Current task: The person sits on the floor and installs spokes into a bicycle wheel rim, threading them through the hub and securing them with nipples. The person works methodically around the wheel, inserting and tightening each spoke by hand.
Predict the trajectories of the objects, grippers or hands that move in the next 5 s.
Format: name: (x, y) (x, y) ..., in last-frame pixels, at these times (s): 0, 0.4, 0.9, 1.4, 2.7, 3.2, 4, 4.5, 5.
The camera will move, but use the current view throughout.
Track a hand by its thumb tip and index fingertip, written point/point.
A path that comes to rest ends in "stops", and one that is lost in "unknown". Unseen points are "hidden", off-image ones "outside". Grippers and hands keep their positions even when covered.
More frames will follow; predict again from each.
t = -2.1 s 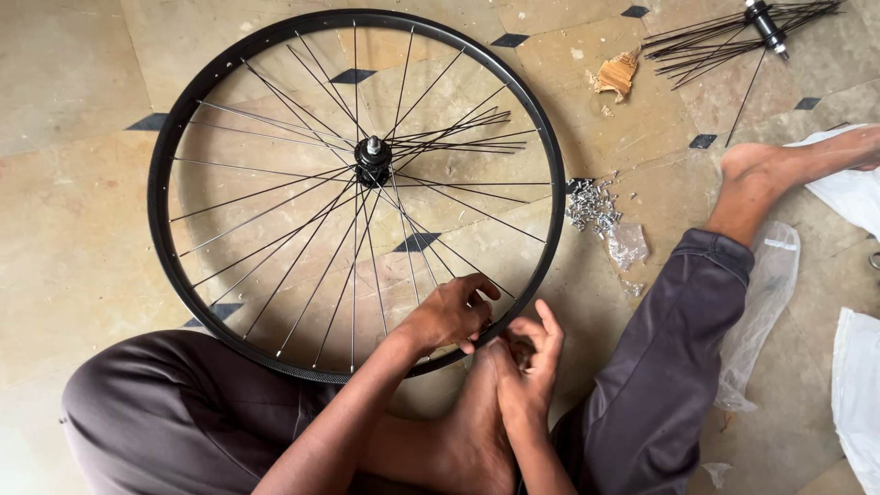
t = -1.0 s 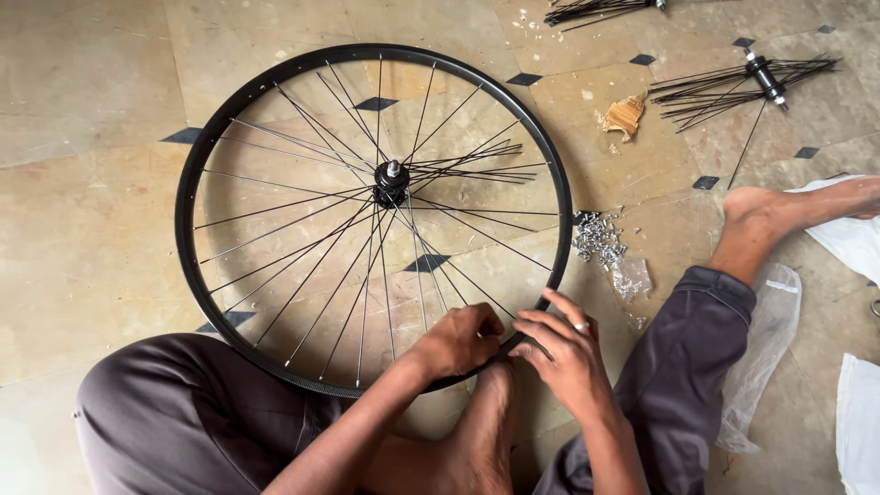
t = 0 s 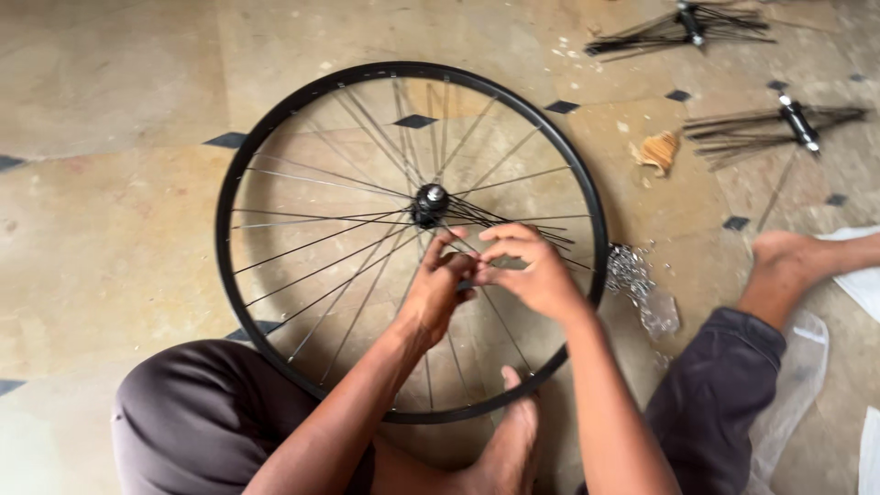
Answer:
thin metal spoke: hidden (485, 258) (481, 261) (483, 264) (455, 273) (467, 288) (467, 283) stops
small silver spoke nipple: hidden hidden hidden hidden (638, 309) (630, 325) (521, 406) (519, 400) (521, 397)
left hand: (470, 257)/(459, 232) (502, 289)/(509, 265) (509, 293)/(511, 263) (506, 292)/(512, 270) (497, 320)/(495, 329) (501, 391)/(506, 381) (506, 386)/(505, 384) (506, 380)/(498, 378) (505, 375)/(497, 378)
right hand: (487, 277)/(488, 260) (498, 235)/(498, 219) (502, 238)/(499, 225) (494, 223)/(514, 247) (632, 309)/(637, 293) (634, 320)/(626, 313) (524, 412)/(556, 393) (515, 403)/(552, 390) (516, 399)/(551, 392)

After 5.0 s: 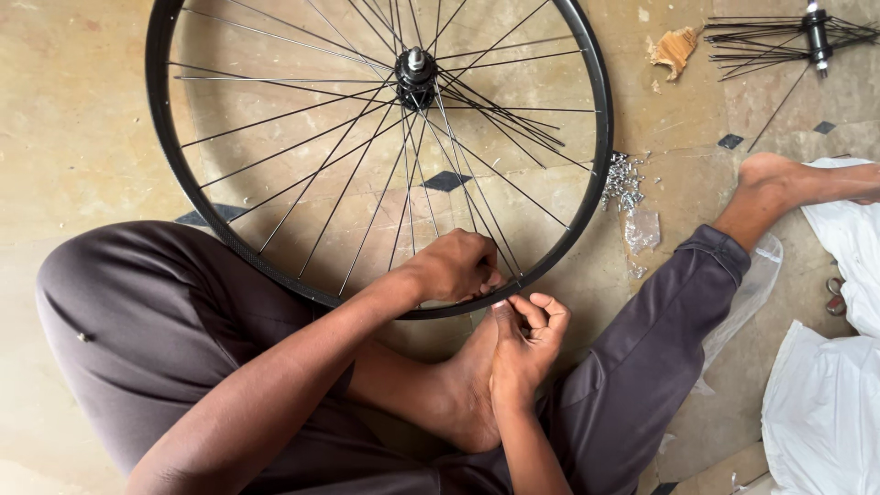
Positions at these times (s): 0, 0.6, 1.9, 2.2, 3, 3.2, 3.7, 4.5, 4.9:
black spoked bicycle wheel: (403, 95) (404, 95) (406, 95) (407, 93) (410, 94) (408, 95) (414, 93) (426, 89) (426, 91)
left hand: (491, 278)/(482, 281) (487, 277)/(485, 281) (491, 276)/(485, 278) (491, 281)/(495, 258) (485, 272)/(494, 263) (486, 271)/(494, 264) (496, 283)/(496, 282) (503, 274)/(510, 264) (507, 272)/(511, 263)
right hand: (498, 302)/(533, 296) (495, 306)/(530, 302) (495, 304)/(534, 288) (492, 304)/(534, 285) (485, 306)/(547, 278) (485, 306)/(546, 277) (494, 304)/(546, 280) (499, 300)/(511, 292) (500, 298)/(507, 291)

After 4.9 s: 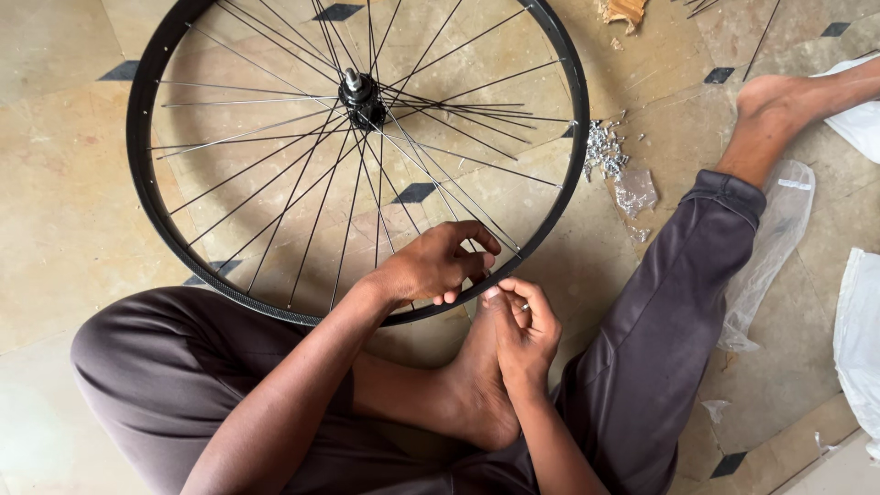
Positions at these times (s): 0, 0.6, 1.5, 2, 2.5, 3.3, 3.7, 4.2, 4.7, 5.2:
right hand: (491, 292)/(497, 283) (486, 294)/(494, 290) (439, 332)/(433, 309) (433, 320)/(444, 305) (455, 325)/(461, 320) (491, 290)/(503, 279) stops

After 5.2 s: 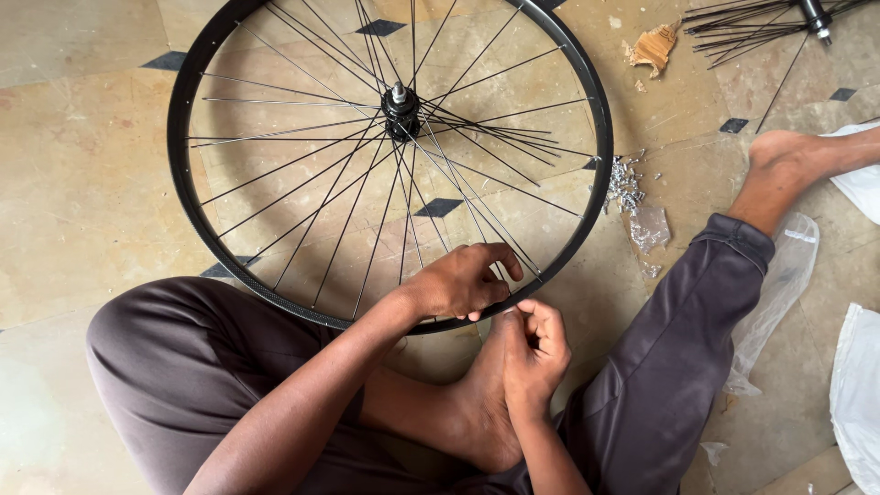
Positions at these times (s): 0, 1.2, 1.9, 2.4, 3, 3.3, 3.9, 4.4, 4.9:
black spoked bicycle wheel: (397, 127) (395, 127) (394, 127) (395, 128) (375, 132) (376, 132) (379, 133) stops
thin metal spoke: (461, 194) (459, 193) (459, 190) (459, 190) (432, 204) (433, 201) (435, 198) (441, 201) (442, 201)
small silver spoke nipple: hidden hidden hidden hidden (606, 213) (616, 215) (576, 276) (572, 277) (568, 279)
left hand: (507, 290)/(512, 276) (495, 283)/(513, 272) (500, 282)/(514, 273) (504, 281)/(515, 273) (482, 302)/(465, 307) (479, 291)/(470, 272) (519, 268)/(508, 260) (520, 272)/(513, 254) (524, 266)/(508, 266)
right hand: (512, 311)/(521, 302) (513, 311)/(521, 302) (512, 312)/(522, 300) (515, 311)/(523, 302) (599, 222)/(605, 211) (615, 216)/(619, 207) (586, 272)/(593, 225) (615, 158)/(575, 105) (619, 181)/(603, 144)

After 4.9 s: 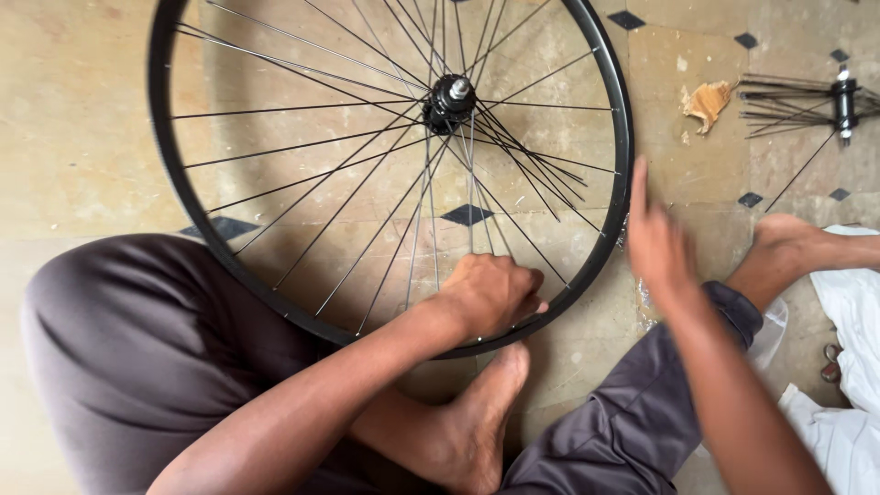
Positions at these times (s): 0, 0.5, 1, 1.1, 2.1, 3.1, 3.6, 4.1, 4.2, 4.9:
black spoked bicycle wheel: (429, 120) (432, 113) (431, 111) (431, 110) (430, 110) (419, 111) (411, 108) (412, 109) (412, 108) (405, 105)
small silver spoke nipple: (571, 317) (567, 317) (551, 315) (548, 316) (545, 314) hidden hidden hidden hidden hidden
left hand: (544, 303)/(523, 295) (534, 293)/(545, 291) (536, 291)/(542, 280) (535, 291)/(540, 278) (532, 291)/(537, 281) (513, 290)/(530, 272) (505, 283)/(511, 275) (515, 292)/(530, 276) (515, 287)/(527, 271) (510, 275)/(516, 269)
right hand: (638, 227)/(634, 187) (568, 328)/(594, 303) (550, 319)/(590, 294) (547, 320)/(588, 295) (546, 311)/(576, 291) (504, 307)/(513, 297) (503, 307)/(508, 301) (506, 308)/(507, 300) (508, 306)/(508, 298) (500, 300)/(509, 296)

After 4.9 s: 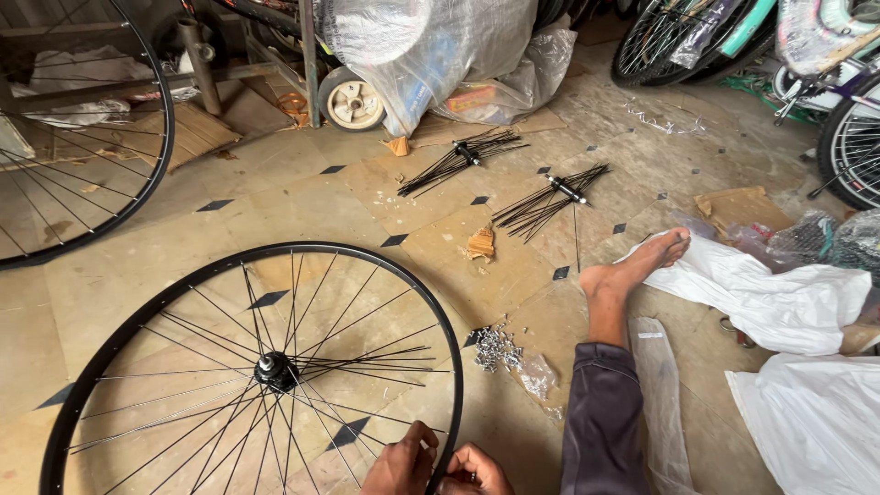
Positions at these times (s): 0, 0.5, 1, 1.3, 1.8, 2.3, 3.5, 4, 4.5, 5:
black spoked bicycle wheel: (270, 385) (274, 387) (278, 387) (277, 388) (279, 390) (289, 380) (282, 386) stops
small silver spoke nipple: hidden hidden hidden hidden hidden (454, 485) (464, 469) (455, 483) stops
left hand: (425, 454)/(428, 445) (440, 465)/(440, 441) (436, 458)/(438, 442) (435, 457)/(438, 446) (431, 469)/(438, 452) (439, 463)/(440, 444) (430, 472)/(450, 443) (438, 461)/(443, 437) (442, 464)/(442, 448) (438, 462)/(437, 447)

